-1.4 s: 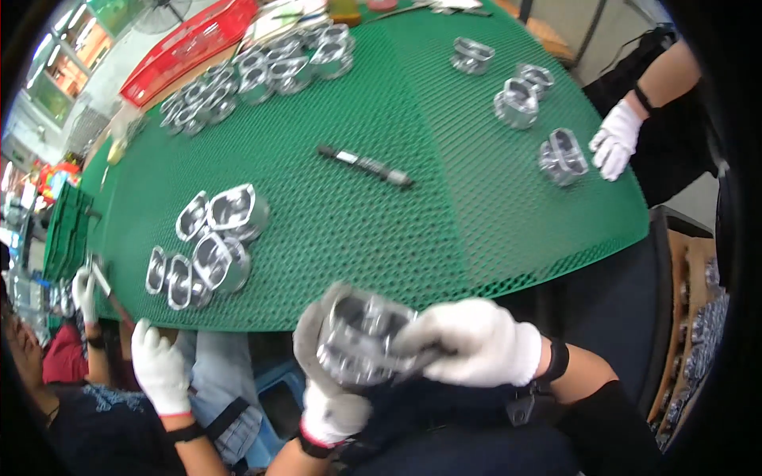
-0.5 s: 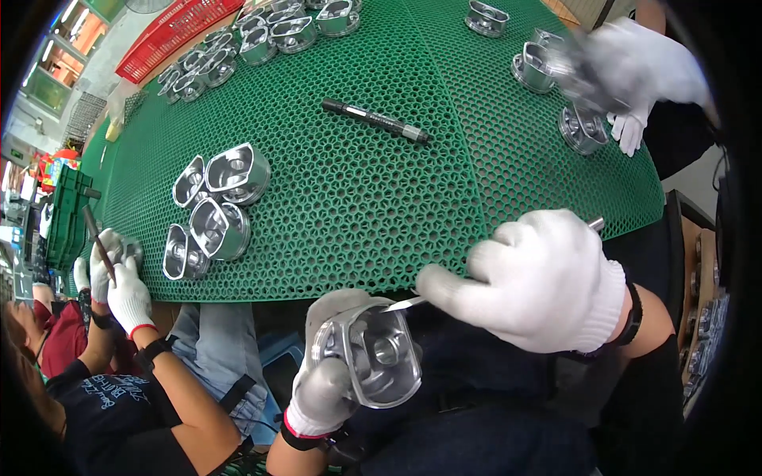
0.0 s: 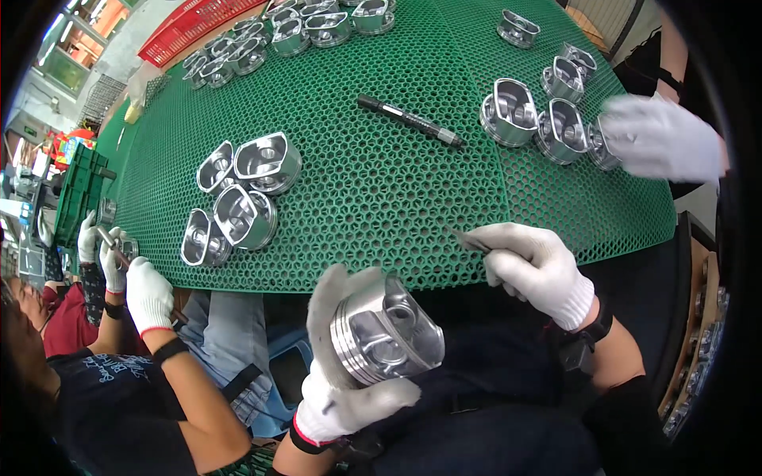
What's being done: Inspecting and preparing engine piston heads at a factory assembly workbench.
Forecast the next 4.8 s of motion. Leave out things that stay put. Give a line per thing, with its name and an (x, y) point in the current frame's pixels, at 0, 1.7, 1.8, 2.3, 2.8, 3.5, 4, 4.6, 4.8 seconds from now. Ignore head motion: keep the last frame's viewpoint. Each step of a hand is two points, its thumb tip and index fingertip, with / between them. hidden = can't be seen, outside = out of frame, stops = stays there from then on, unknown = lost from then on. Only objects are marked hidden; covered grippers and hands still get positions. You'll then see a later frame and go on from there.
thin metal deburring tool: (469, 239) hidden hidden (576, 163) (485, 348) (452, 364) (444, 277) (489, 228) (485, 227)
silver engine piston: (386, 332) (210, 289) (197, 286) (182, 252) (170, 242) hidden hidden hidden hidden
silver engine piston: (562, 131) (562, 131) (562, 131) (562, 134) (427, 300) (392, 355) (405, 363) (400, 332) (380, 330)
left hand: (397, 400)/(337, 272) (188, 292)/(173, 273) (171, 287)/(161, 269) (169, 277)/(166, 257) (324, 363)/(313, 262) (412, 400)/(342, 316) (300, 352)/(408, 292) (443, 400)/(319, 284) (366, 411)/(329, 273)
right hand: (491, 265)/(468, 241) (505, 261)/(482, 242) (496, 264)/(472, 242) (570, 172)/(571, 144) (482, 346)/(451, 324) (497, 353)/(465, 344) (484, 281)/(461, 264) (505, 253)/(481, 228) (503, 252)/(478, 228)

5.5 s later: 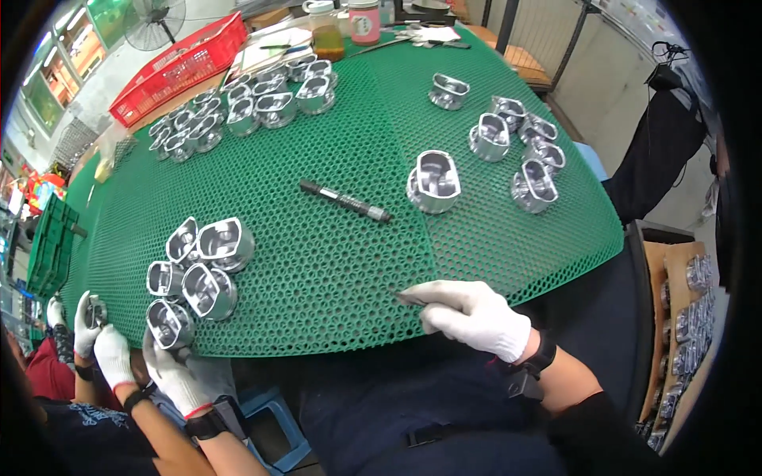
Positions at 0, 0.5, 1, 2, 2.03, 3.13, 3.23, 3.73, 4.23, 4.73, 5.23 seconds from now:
thin metal deburring tool: (408, 299) (442, 199) (416, 376) (410, 325) (408, 323) (527, 237) (483, 292) (395, 387) (386, 362) (424, 283) (434, 283)
silver engine piston: (433, 182) (443, 186) (336, 390) (342, 397) (319, 403) (176, 321) (176, 321) hidden hidden hidden hidden
silver engine piston: (533, 187) (533, 187) (533, 187) (533, 187) (533, 187) (507, 210) (445, 267) (329, 395) (362, 401) (332, 363) (287, 354)
left hand: (157, 334)/(152, 320) (232, 367)/(203, 337) (314, 412)/(301, 340) (244, 384)/(349, 351) (227, 386)/(335, 345) (260, 382)/(231, 343) (312, 390)/(281, 335) (340, 432)/(282, 356) (316, 397)/(360, 360) (348, 418)/(277, 323) (223, 354)/(326, 318)
right hand: (430, 315)/(409, 296) (450, 219)/(446, 204) (441, 378)/(404, 356) (436, 332)/(409, 321) (437, 329)/(410, 315) (517, 242)/(517, 233) (472, 305)/(468, 284) (434, 384)/(409, 370) (435, 346)/(415, 339) (444, 301)/(422, 286) (452, 302)/(427, 285)

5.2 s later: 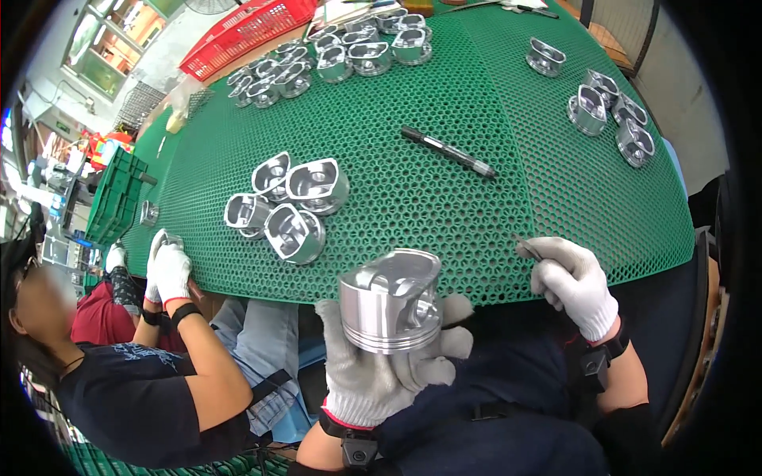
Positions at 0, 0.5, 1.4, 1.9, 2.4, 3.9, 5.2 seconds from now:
thin metal deburring tool: (527, 249) hidden hidden (471, 352) (464, 325) (508, 239) (507, 240)
silver engine piston: (391, 301) (253, 306) (248, 249) hidden hidden hidden hidden
silver engine piston: (636, 143) (636, 143) (515, 258) (415, 356) (433, 369) (360, 342) hidden
left hand: (305, 300)/(423, 270) (237, 304)/(247, 278) (389, 327)/(411, 262) (422, 398)/(381, 300) (380, 344)/(448, 314) (282, 378)/(347, 286) (352, 298)/(341, 262)
right hand: (542, 272)/(520, 250) (526, 275)/(507, 252) (541, 308)/(528, 289) (510, 351)/(486, 335) (516, 312)/(491, 299) (528, 251)/(523, 234) (514, 249)/(512, 236)

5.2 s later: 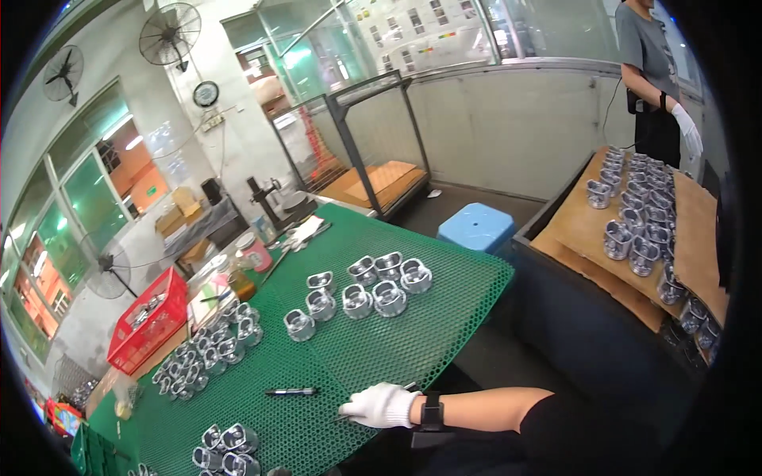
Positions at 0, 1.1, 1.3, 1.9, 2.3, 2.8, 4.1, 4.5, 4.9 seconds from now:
thin metal deburring tool: (348, 416) hidden hidden hidden (296, 434) (370, 410) hidden hidden (360, 465)
silver engine piston: (416, 276) (416, 276) (416, 276) (381, 399) (323, 437) (332, 447) (342, 475) outside outside
silver engine piston: (389, 297) hidden hidden (340, 377) (283, 413) stops
left hand: outside/(267, 472) (297, 457)/(288, 442) (294, 453)/(287, 441) (285, 442)/(268, 429) (276, 453)/(254, 438) (303, 472)/(296, 466) outside/(308, 463) outside/(304, 475) outside

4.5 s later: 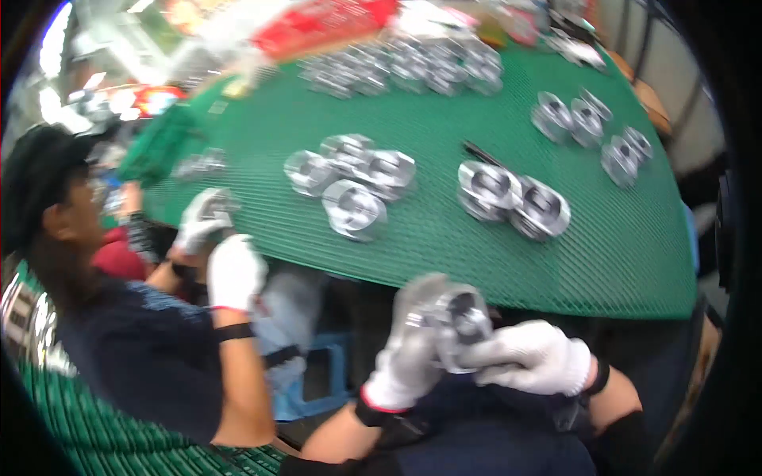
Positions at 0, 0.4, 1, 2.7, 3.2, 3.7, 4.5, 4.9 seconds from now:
thin metal deburring tool: hidden (527, 337) (511, 310) (540, 265) (590, 268) (656, 270) (523, 309) (527, 287)
silver engine piston: (452, 326) (464, 323) (474, 342) hidden hidden (331, 199) stops
silver engine piston: (539, 208) (539, 208) (539, 208) (539, 208) (540, 219) (497, 293) (493, 333) (494, 331)
left hand: (426, 309)/(446, 282) (451, 351)/(437, 278) (427, 309)/(460, 289) (282, 208)/(284, 208) (392, 287)/(379, 264) (466, 323)/(438, 239) (460, 309)/(476, 298) (417, 284)/(509, 311)
right hand: (481, 386)/(462, 359) (545, 352)/(534, 320) (551, 317)/(536, 301) (547, 276)/(536, 253) (540, 248)/(542, 233) (625, 316)/(601, 279) (565, 314)/(551, 297) (553, 301)/(540, 279)

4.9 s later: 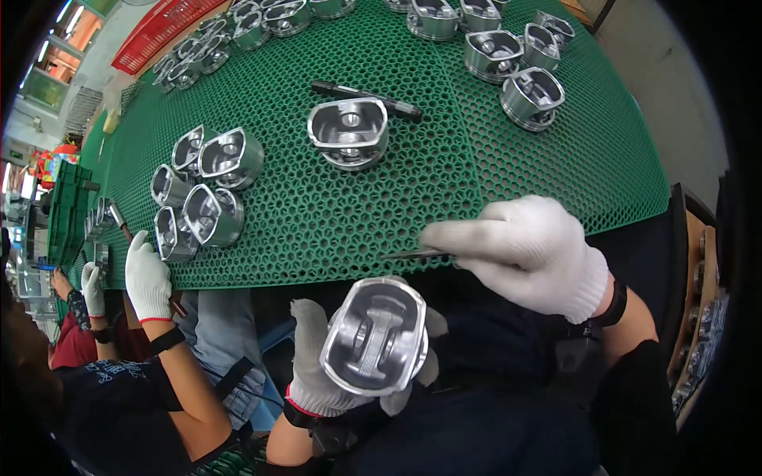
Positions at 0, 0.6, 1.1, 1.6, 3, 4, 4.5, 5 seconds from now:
thin metal deburring tool: (417, 253) (459, 202) (467, 203) (474, 208) (423, 323) (583, 250) (526, 328) (549, 409)
silver engine piston: (375, 337) (358, 298) (240, 294) (209, 267) (179, 212) stops
silver engine piston: (349, 132) (349, 132) (349, 132) (349, 132) (345, 334) (290, 200) stops
left hand: (272, 295)/(408, 285) (277, 279)/(384, 255) (197, 304)/(234, 262) (226, 282)/(185, 271) (325, 378)/(289, 256) (218, 267)/(202, 234) (151, 283)/(156, 277) (158, 289)/(160, 290)
right hand: (466, 260)/(432, 238) (481, 225)/(452, 204) (489, 222)/(459, 205) (492, 226)/(465, 207) (478, 314)/(450, 306) (523, 325)/(514, 313) (510, 426)/(506, 413) (485, 449)/(498, 426)

